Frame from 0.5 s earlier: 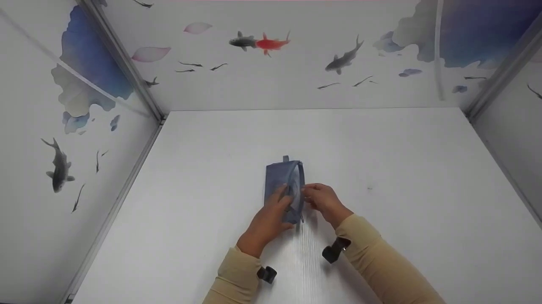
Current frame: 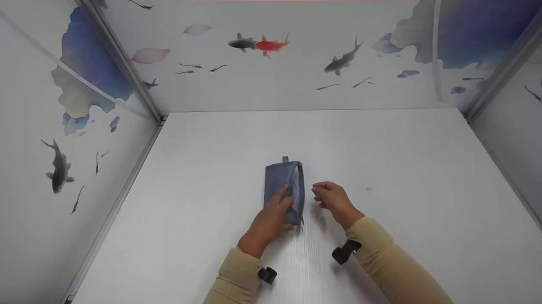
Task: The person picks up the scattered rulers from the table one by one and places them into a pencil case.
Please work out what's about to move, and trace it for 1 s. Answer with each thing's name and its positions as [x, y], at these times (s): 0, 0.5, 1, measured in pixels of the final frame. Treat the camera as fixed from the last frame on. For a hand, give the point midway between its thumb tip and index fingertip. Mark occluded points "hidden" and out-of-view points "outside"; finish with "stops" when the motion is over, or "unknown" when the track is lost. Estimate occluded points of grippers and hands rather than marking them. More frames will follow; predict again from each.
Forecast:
right hand: [317, 188] [330, 188] [337, 190]

